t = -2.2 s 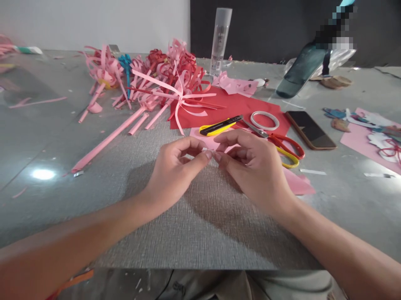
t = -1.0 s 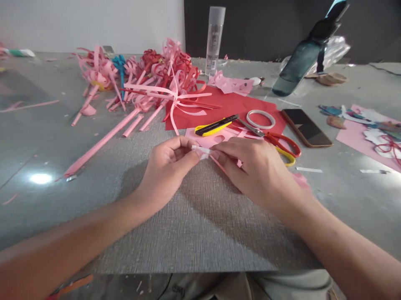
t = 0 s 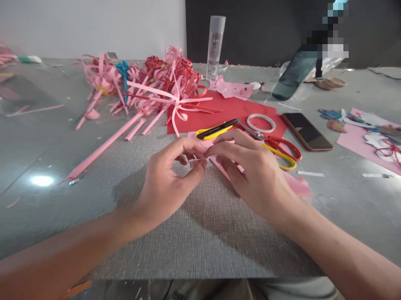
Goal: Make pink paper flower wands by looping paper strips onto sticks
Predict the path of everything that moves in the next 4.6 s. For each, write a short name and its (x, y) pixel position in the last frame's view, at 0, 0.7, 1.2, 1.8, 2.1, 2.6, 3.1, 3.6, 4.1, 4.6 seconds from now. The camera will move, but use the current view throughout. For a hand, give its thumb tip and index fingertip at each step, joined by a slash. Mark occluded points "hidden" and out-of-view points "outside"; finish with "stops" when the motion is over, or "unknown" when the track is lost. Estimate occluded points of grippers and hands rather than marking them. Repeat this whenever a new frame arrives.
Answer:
small pink paper piece with tape: (206, 160) (212, 160) (206, 153) (201, 150) (200, 151) (190, 147) (193, 147) (206, 160) (204, 161) (189, 141)
left hand: (203, 162)/(207, 156) (201, 167)/(216, 170) (206, 161)/(202, 156) (207, 154)/(190, 154) (207, 155)/(191, 154) (195, 142)/(184, 142) (199, 149)/(190, 139) (213, 161)/(205, 147) (205, 153)/(199, 149) (196, 143)/(187, 136)
right hand: (226, 157)/(204, 155) (220, 161)/(211, 162) (221, 160)/(208, 164) (218, 154)/(206, 161) (219, 155)/(205, 162) (221, 149)/(227, 144) (250, 132)/(253, 118) (214, 156)/(208, 150) (210, 160)/(207, 163) (218, 163)/(211, 140)

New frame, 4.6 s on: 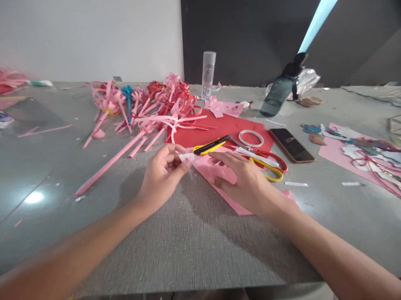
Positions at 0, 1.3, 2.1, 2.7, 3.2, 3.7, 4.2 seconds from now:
small pink paper piece with tape: (187, 159) (187, 166) (209, 182) (226, 195) (226, 198) stops
pink paper sheet with cutout: (235, 185) (226, 107) (233, 110) stops
left hand: (194, 161)/(186, 154) (191, 159)/(195, 160) unknown
right hand: (213, 177)/(207, 157) (213, 111)/(213, 105) (242, 183)/(226, 185) (237, 175)/(224, 173) (235, 193)/(227, 198) (230, 192)/(230, 199) (227, 196)/(227, 201)

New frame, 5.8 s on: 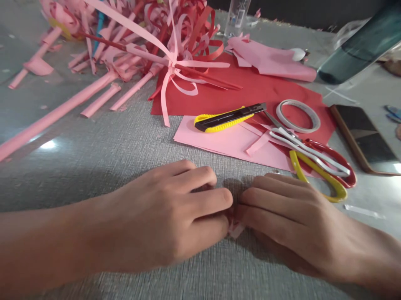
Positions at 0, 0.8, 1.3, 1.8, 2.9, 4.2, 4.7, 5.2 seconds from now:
small pink paper piece with tape: (236, 226) (235, 224) (236, 223) (238, 227) (221, 201) (221, 200) (219, 204) (218, 204)
short white tape backing piece: hidden hidden (241, 219) (265, 188) (234, 170) stops
left hand: (219, 219)/(211, 225) (217, 219)/(220, 221) (213, 218)/(222, 221) (209, 222)/(241, 220) (205, 205)/(220, 201) unknown
right hand: (246, 222)/(238, 227) (253, 219)/(240, 226) (266, 223)/(256, 232) (277, 193)/(278, 198) (251, 205)/(238, 205) (238, 206)/(225, 207) (235, 201)/(225, 209) (226, 205)/(220, 209)

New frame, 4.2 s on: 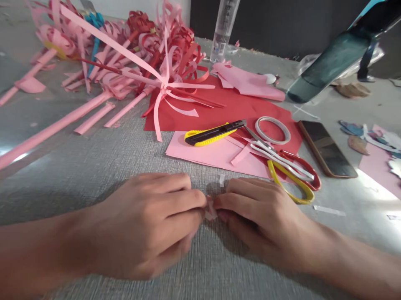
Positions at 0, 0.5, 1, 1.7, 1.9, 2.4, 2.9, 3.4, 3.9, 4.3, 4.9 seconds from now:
right hand: (225, 213)/(214, 215) (222, 209)/(215, 218) (215, 213)/(209, 218) (214, 213)/(209, 221) (221, 210)/(211, 218) (216, 211)/(211, 219) (214, 208)/(209, 215) (217, 213)/(209, 215) (217, 212)/(210, 217) (215, 209)/(209, 217) (217, 207)/(209, 215)

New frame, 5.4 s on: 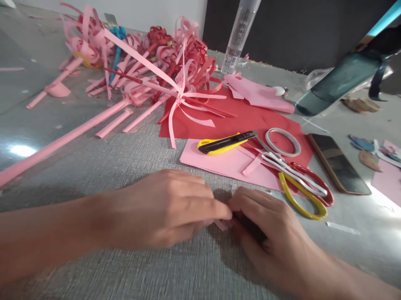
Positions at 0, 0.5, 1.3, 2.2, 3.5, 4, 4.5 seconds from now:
left hand: (211, 221)/(227, 220) (207, 213)/(228, 209) (209, 212)/(204, 219) (214, 219)/(200, 216) (212, 219)/(199, 217) (210, 212)/(215, 219) (209, 223)/(212, 220)
right hand: (233, 219)/(228, 227) (226, 216)/(220, 218) (229, 219)/(222, 226) (237, 218)/(227, 222) (237, 220)/(226, 226) (232, 215)/(226, 221) (224, 219)/(229, 219)

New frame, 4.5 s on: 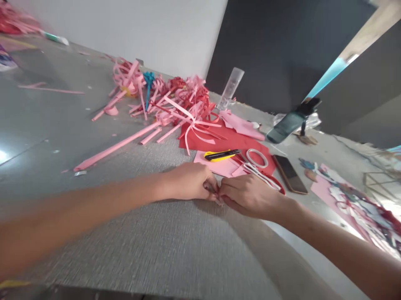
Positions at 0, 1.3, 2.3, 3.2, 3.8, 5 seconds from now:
small pink paper piece with tape: (219, 199) (224, 192) (249, 179) (243, 182) (245, 181) (248, 184)
left hand: (215, 199)/(217, 198) (228, 188)/(222, 190) (252, 177)/(242, 174) (247, 179)/(239, 182) (250, 178)/(241, 183) (252, 183)/(247, 186)
right hand: (225, 195)/(226, 199) (309, 155)/(301, 147) (255, 184)/(257, 180) (251, 186)/(247, 183) (251, 182)/(246, 181) (255, 186)/(254, 188)

